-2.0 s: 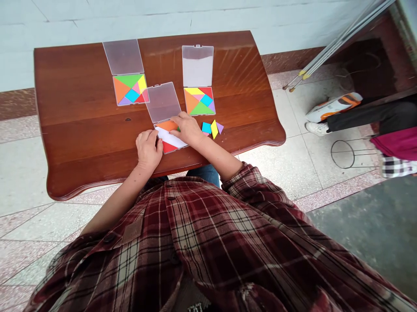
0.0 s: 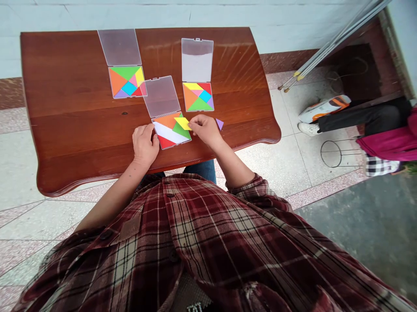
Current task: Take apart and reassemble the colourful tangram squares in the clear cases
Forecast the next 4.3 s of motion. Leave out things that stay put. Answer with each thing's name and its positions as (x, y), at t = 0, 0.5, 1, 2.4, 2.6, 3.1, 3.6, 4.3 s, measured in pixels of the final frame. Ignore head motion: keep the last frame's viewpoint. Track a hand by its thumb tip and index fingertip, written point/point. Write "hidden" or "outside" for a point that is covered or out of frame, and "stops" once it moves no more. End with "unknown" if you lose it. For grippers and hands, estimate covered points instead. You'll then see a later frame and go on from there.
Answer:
yellow parallelogram piece: (183, 123) (162, 127) (160, 130) stops
blue square piece: (204, 125) (204, 125) (204, 125) (204, 125) (203, 123) (186, 129) (174, 136) (174, 137)
right hand: (188, 124)/(191, 127) (168, 129)/(167, 129) (164, 126)/(164, 130) (209, 125)/(209, 119) (202, 130)/(201, 120) (186, 135)/(186, 124) (172, 141)/(174, 131) (177, 141)/(174, 136)

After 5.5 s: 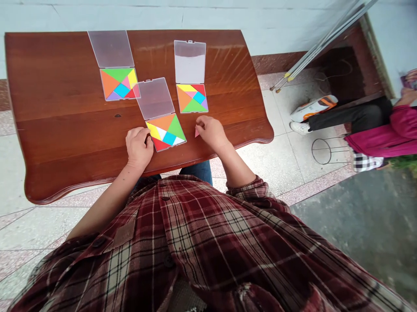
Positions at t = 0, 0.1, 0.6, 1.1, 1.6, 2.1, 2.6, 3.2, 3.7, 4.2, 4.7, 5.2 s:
small purple triangle piece: (214, 124) (214, 124) (214, 124) (214, 124) (212, 123) (214, 126) (165, 129) (160, 134) stops
right hand: (197, 127)/(193, 125) (201, 126)/(200, 125) (195, 133)/(198, 129) (196, 135)/(199, 131) (211, 126)/(211, 122) (214, 129)/(215, 126) (167, 128)/(169, 126) (164, 130)/(164, 132) (167, 128)/(163, 129) (165, 135)/(160, 132) (164, 131)/(158, 131) (170, 133)/(164, 134)

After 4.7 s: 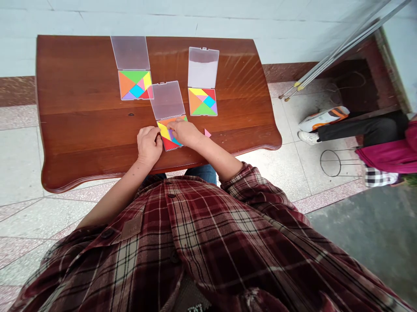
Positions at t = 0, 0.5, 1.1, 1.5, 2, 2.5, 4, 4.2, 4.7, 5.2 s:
small pink triangle piece: (207, 133) (207, 133) (207, 133) (206, 132) (204, 138) (190, 140) (186, 142) stops
left hand: (158, 138)/(162, 134) (158, 138)/(163, 135) (159, 139)/(165, 131) (157, 140)/(164, 130) (157, 139)/(163, 130) (157, 139)/(163, 131) (155, 138)/(161, 130) (152, 137)/(158, 129) (169, 150)/(161, 133) (165, 148)/(160, 135)
right hand: (174, 131)/(168, 131) (179, 133)/(173, 134) (188, 128)/(181, 128) (206, 137)/(207, 132) (206, 135)/(209, 136) (192, 137)/(189, 140) (203, 131)/(199, 131) (210, 134)/(207, 133) (208, 135)/(203, 135) (207, 136)/(202, 136)

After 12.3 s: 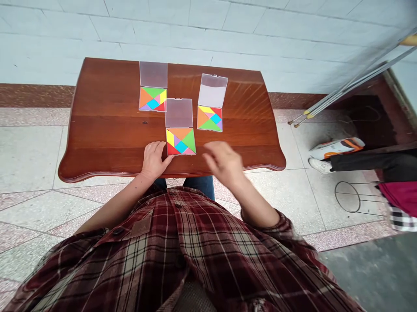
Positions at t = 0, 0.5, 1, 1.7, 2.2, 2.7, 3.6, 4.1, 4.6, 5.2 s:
clear tangram case: (180, 129) (179, 129) (182, 125) (180, 107) (181, 95) (182, 92) (181, 91) (178, 89) stops
clear tangram case with whitish lid: (210, 107) (210, 107) (210, 107) (210, 107) (210, 107) (210, 107) (210, 107) (210, 107) (211, 106) (194, 127)
left hand: (172, 155)/(166, 145) (170, 155)/(170, 146) (169, 150)/(171, 140) (164, 143)/(165, 135) (166, 144)/(167, 137) (166, 145)/(168, 138) (159, 113)/(159, 115) (156, 111)/(157, 113) (162, 132)/(162, 127) (163, 135)/(164, 131)
right hand: (203, 157)/(200, 147) (190, 158)/(188, 155) (190, 149)/(187, 150) (189, 130)/(186, 132) (193, 117)/(188, 119) (193, 114)/(188, 117) (194, 114)/(187, 116) (191, 111)/(185, 113) (224, 102)/(224, 101) (204, 123)/(206, 123)

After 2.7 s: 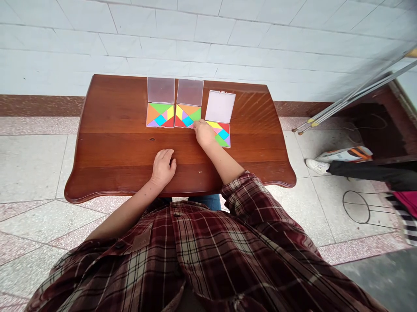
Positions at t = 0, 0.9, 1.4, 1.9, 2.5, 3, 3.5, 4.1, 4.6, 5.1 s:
clear tangram case with whitish lid: (218, 121) (218, 121) (218, 121) (218, 121) (202, 143) (188, 147) stops
blue square piece: (223, 134) (223, 134) (223, 134) (223, 134) (223, 134) (223, 134) (223, 134) (223, 134) (194, 161) (206, 150)
left hand: (173, 160)/(175, 153) (165, 127)/(165, 129) (163, 126)/(163, 127) (169, 148)/(169, 141) (171, 150)/(171, 145) (185, 167)/(180, 153) (188, 174)/(182, 153) stops
right hand: (200, 128)/(194, 131) (201, 128)/(193, 130) (198, 125)/(192, 127) (231, 116)/(231, 115) (212, 137)/(214, 138) (203, 153)/(197, 148) (196, 158)/(187, 150) (196, 157)/(187, 150) (194, 156)/(190, 156) (208, 151)/(207, 148)

